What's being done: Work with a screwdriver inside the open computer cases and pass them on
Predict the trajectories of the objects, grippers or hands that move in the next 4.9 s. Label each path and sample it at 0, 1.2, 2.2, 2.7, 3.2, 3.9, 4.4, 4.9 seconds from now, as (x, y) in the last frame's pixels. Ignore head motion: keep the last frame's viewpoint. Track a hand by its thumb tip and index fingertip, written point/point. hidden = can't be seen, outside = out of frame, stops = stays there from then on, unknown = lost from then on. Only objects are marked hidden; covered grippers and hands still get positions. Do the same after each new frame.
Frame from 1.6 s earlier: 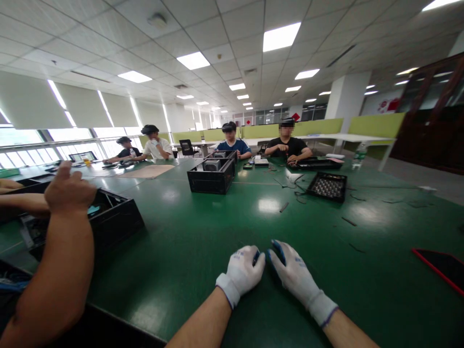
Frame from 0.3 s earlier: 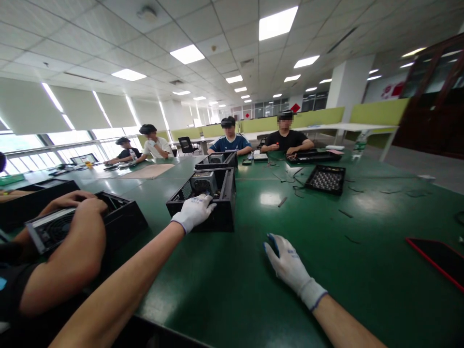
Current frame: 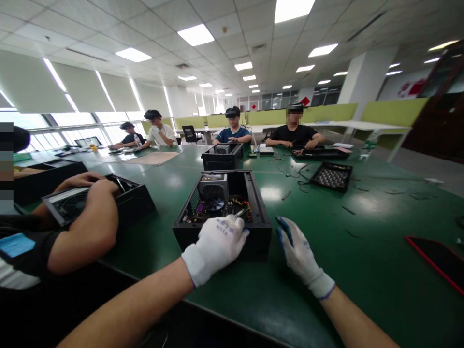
black computer case with dark motherboard: (223, 213) (240, 278) (245, 284) (255, 276) stops
round black CPU cooler fan: (215, 206) (215, 206) (238, 248) (262, 245) (265, 245) (266, 247) (266, 246) (260, 245)
left hand: (246, 232)/(238, 226) outside outside (236, 259)/(238, 250) (227, 262)/(234, 247) (231, 259)/(238, 249) (234, 258)/(237, 249) (236, 268)/(240, 243)
right hand: (281, 231)/(278, 219) outside (258, 260)/(251, 257) (266, 242)/(264, 242) stops

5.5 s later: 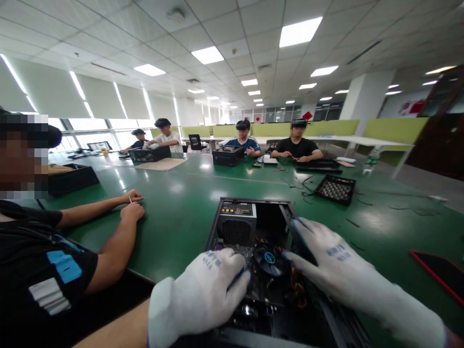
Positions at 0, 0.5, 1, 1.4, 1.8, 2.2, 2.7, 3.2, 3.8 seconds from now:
black computer case with dark motherboard: (255, 269) (226, 259) (162, 227) (123, 202) stops
black computer case with dark motherboard: (228, 156) (228, 156) (228, 156) (236, 179) (236, 180) (241, 198) (255, 233) (270, 260) (270, 263)
round black CPU cooler fan with yellow label: hidden hidden hidden hidden hidden (232, 190) (232, 190) (232, 190) (248, 248)
right hand: (292, 256)/(291, 227) (268, 242)/(257, 234) (204, 212)/(206, 204) (236, 186)/(241, 175) (236, 184)/(240, 177) (237, 200)/(245, 197) (268, 271)/(277, 267) (302, 347)/(300, 336) (261, 266)/(259, 256)

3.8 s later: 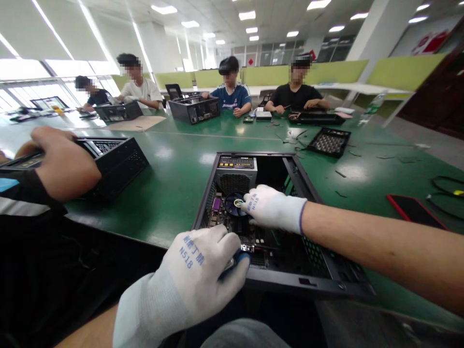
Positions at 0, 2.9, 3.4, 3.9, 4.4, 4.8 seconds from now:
round black CPU cooler fan with yellow label: (238, 205) hidden hidden hidden (270, 196) (269, 201)
left hand: (242, 255)/(230, 263) (239, 214)/(243, 206) (240, 211)/(242, 205) (244, 212)/(245, 205) (238, 216)/(246, 205) (236, 216)/(240, 209)

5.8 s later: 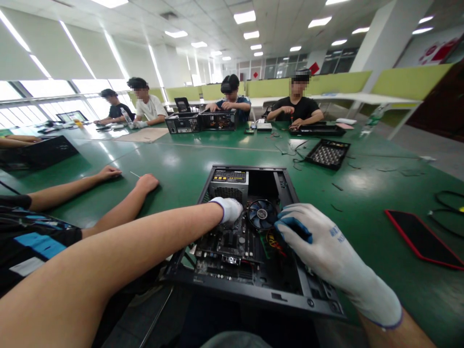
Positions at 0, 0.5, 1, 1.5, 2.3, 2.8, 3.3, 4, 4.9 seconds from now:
black computer case with dark motherboard: (250, 235) (250, 235) (238, 223) (175, 196) (109, 179) stops
large black computer case with red card: (218, 121) (218, 121) (218, 121) (218, 121) (218, 121) (218, 121) (218, 121) (218, 121) (210, 147)
left hand: (229, 227)/(236, 219) (234, 232)/(241, 213) (232, 218)/(230, 222) (209, 254)/(209, 242) (204, 241)/(208, 234) (206, 237)/(208, 235) (207, 236)/(209, 239) (205, 241)/(207, 239) (210, 159)/(209, 149)
right hand: (279, 225)/(280, 223) (297, 229)/(306, 202) (288, 227)/(290, 205) (192, 185)/(212, 174) (225, 208)/(227, 202) (243, 211)/(242, 209) stops

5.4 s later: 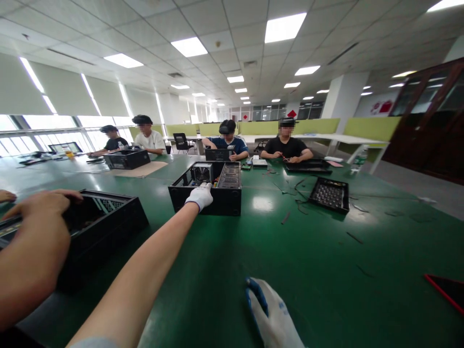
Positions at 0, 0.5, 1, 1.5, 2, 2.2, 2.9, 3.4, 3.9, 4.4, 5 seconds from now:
large black computer case with red card: (207, 189) (209, 220) (201, 286) (225, 347) outside outside outside outside stops
square CPU heatsink with black fan: hidden (210, 310) (210, 310) (210, 310) (210, 310) (210, 310) (244, 279) (245, 274) stops
left hand: (214, 194)/(211, 188) (214, 233)/(220, 220) outside/(244, 324) outside outside unknown
right hand: (251, 295)/(249, 281) (259, 307)/(259, 273) (238, 315)/(241, 322) outside outside (233, 347)/(237, 304) (241, 303)/(248, 263) (245, 295)/(251, 260) (246, 298)/(250, 265) stops

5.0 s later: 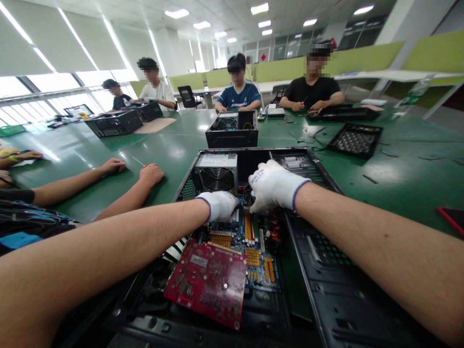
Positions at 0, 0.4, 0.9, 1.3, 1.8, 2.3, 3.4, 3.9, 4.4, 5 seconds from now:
large black computer case with red card: (252, 248) (252, 248) (252, 248) (252, 248) (252, 248) (252, 248) (248, 234) (184, 223) (139, 186) (97, 168)
square CPU heatsink with black fan: (251, 195) (251, 196) (250, 198) (250, 199) (249, 198) (249, 198) (219, 228) (219, 228) hidden hidden
left hand: (231, 222)/(235, 211) (230, 224)/(235, 209) (232, 219)/(234, 211) (232, 220)/(235, 207) (230, 221)/(235, 208) (231, 223)/(235, 210) (183, 265)/(190, 266) unknown
right hand: (250, 214)/(254, 193) (250, 213)/(255, 193) (248, 213)/(257, 190) (249, 213)/(257, 191) (249, 213)/(257, 192) (250, 214)/(257, 191) (321, 201)/(338, 166) (251, 180)/(251, 170) (205, 166)/(208, 159) (232, 141)/(240, 133)

